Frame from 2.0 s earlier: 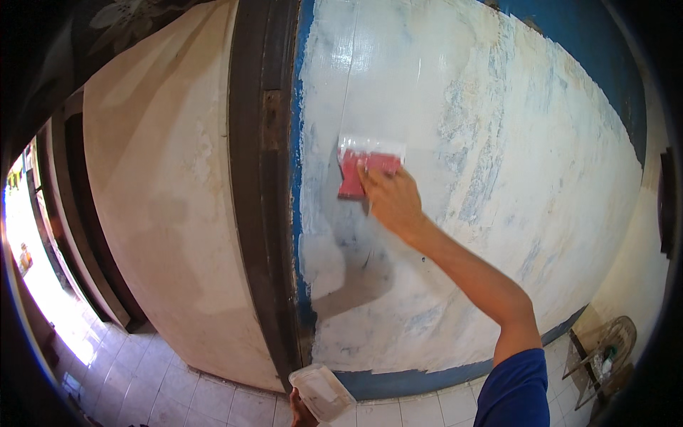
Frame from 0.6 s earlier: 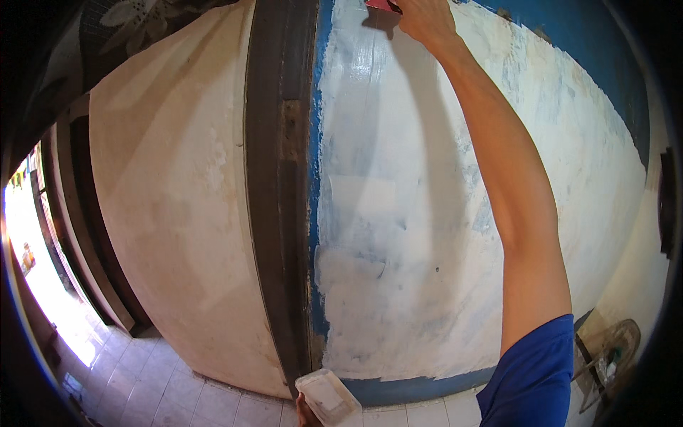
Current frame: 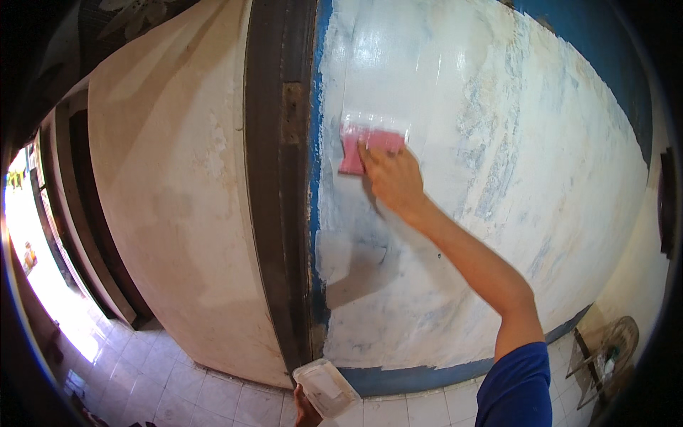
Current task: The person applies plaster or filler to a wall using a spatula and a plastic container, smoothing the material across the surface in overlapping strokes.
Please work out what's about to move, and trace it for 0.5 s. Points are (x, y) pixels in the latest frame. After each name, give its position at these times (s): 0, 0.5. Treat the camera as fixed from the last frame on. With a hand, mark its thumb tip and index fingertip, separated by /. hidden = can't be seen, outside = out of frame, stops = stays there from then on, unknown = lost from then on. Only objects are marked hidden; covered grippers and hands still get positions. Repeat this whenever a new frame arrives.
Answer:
red plastic spatula: (372, 142) (357, 281)
right hand: (378, 168)/(362, 141) (363, 292)/(350, 273)

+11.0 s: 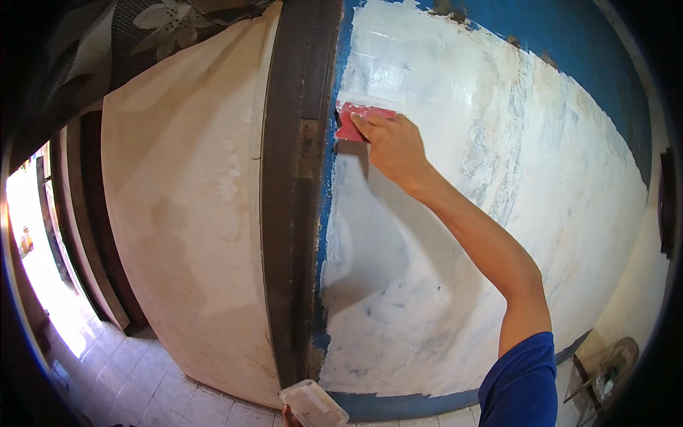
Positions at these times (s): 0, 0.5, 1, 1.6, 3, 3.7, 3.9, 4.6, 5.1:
red plastic spatula: (364, 121) (375, 77) (354, 262) (361, 242) (367, 271) (363, 325) (362, 327) (378, 301) (383, 229)
right hand: (376, 134)/(356, 112) (383, 91)/(369, 75) (354, 283)/(343, 262) (357, 262)/(345, 242) (362, 292)/(352, 273) (362, 335)/(351, 323) (362, 342)/(353, 328) (375, 320)/(365, 307) (381, 257)/(366, 236)

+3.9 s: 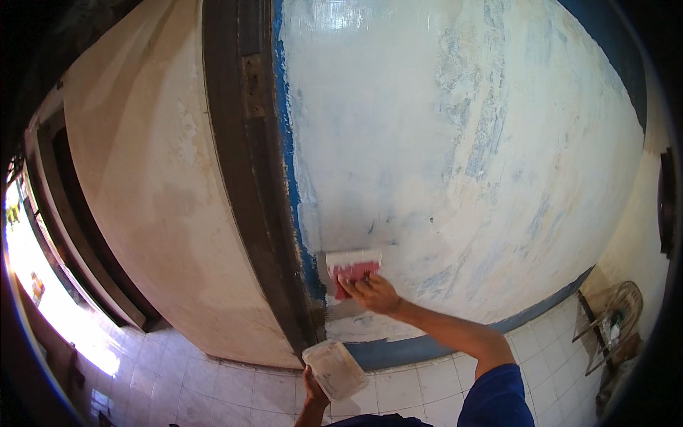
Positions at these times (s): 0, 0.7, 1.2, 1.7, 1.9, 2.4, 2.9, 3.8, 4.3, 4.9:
red plastic spatula: (353, 272) (366, 241) (353, 160) (353, 293) (333, 236) (332, 251) (360, 115) (338, 80) (329, 152) outside
clear plastic plaster container: (335, 369) (340, 365) (337, 368) (334, 369) (332, 366) (332, 366) (334, 365) (335, 364) (337, 364) (344, 357)
left hand: (306, 366)/(325, 355) (310, 361)/(327, 351) (308, 364)/(325, 354) (304, 365)/(322, 356) (303, 363)/(321, 353) (303, 363)/(321, 354) (305, 360)/(323, 351) (307, 362)/(327, 351) (306, 363)/(326, 351) (313, 356)/(332, 343)
right hand: (356, 288)/(343, 275) (367, 263)/(353, 249) (356, 192)/(333, 170) (354, 306)/(339, 294) (337, 258)/(317, 241) (333, 265)/(318, 249) (375, 146)/(350, 121) (352, 116)/(323, 91) (332, 176)/(310, 156) (385, 5)/outside

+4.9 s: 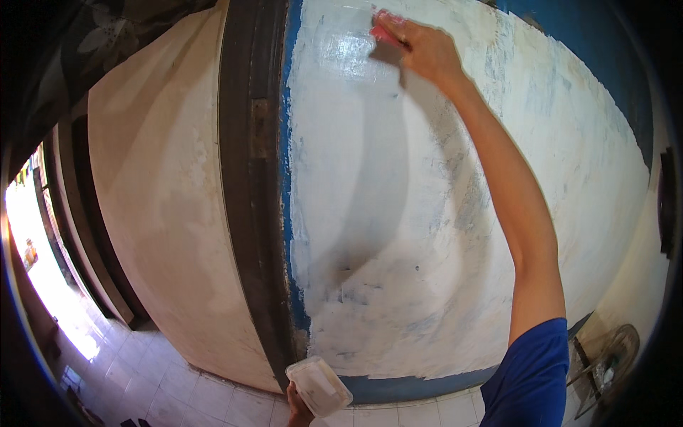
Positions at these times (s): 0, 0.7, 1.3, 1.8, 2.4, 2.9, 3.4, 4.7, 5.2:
red plastic spatula: (391, 30) (353, 285) (387, 174) (397, 132) (416, 27) (386, 280) (404, 9) (405, 90) (379, 225)
clear plastic plaster container: (319, 386) (326, 388) (331, 389) (329, 391) (331, 388) (336, 393) hidden hidden (335, 395)
right hand: (381, 59)/(377, 28) (360, 300)/(341, 287) (391, 198)/(369, 181) (391, 169)/(377, 144) (424, 48)/(404, 23) (386, 288)/(369, 278) (420, 21)/outside (414, 120)/(390, 92) (378, 243)/(357, 232)

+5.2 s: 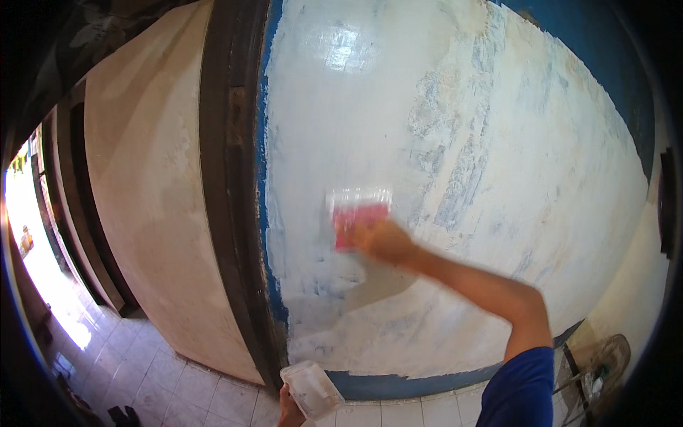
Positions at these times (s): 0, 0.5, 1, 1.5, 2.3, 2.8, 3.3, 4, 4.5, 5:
red plastic spatula: (360, 218) (426, 102) (428, 57) (362, 281) (387, 215) (374, 294) (378, 294) (371, 255) (370, 259) (362, 316)
right hand: (358, 236)/(336, 223) (424, 136)/(406, 105) (434, 85)/(415, 52) (364, 298)/(346, 287) (385, 246)/(366, 225) (372, 314)/(359, 299) (378, 312)/(361, 298) (368, 285)/(352, 267) (371, 282)/(351, 265) (362, 329)/(345, 318)

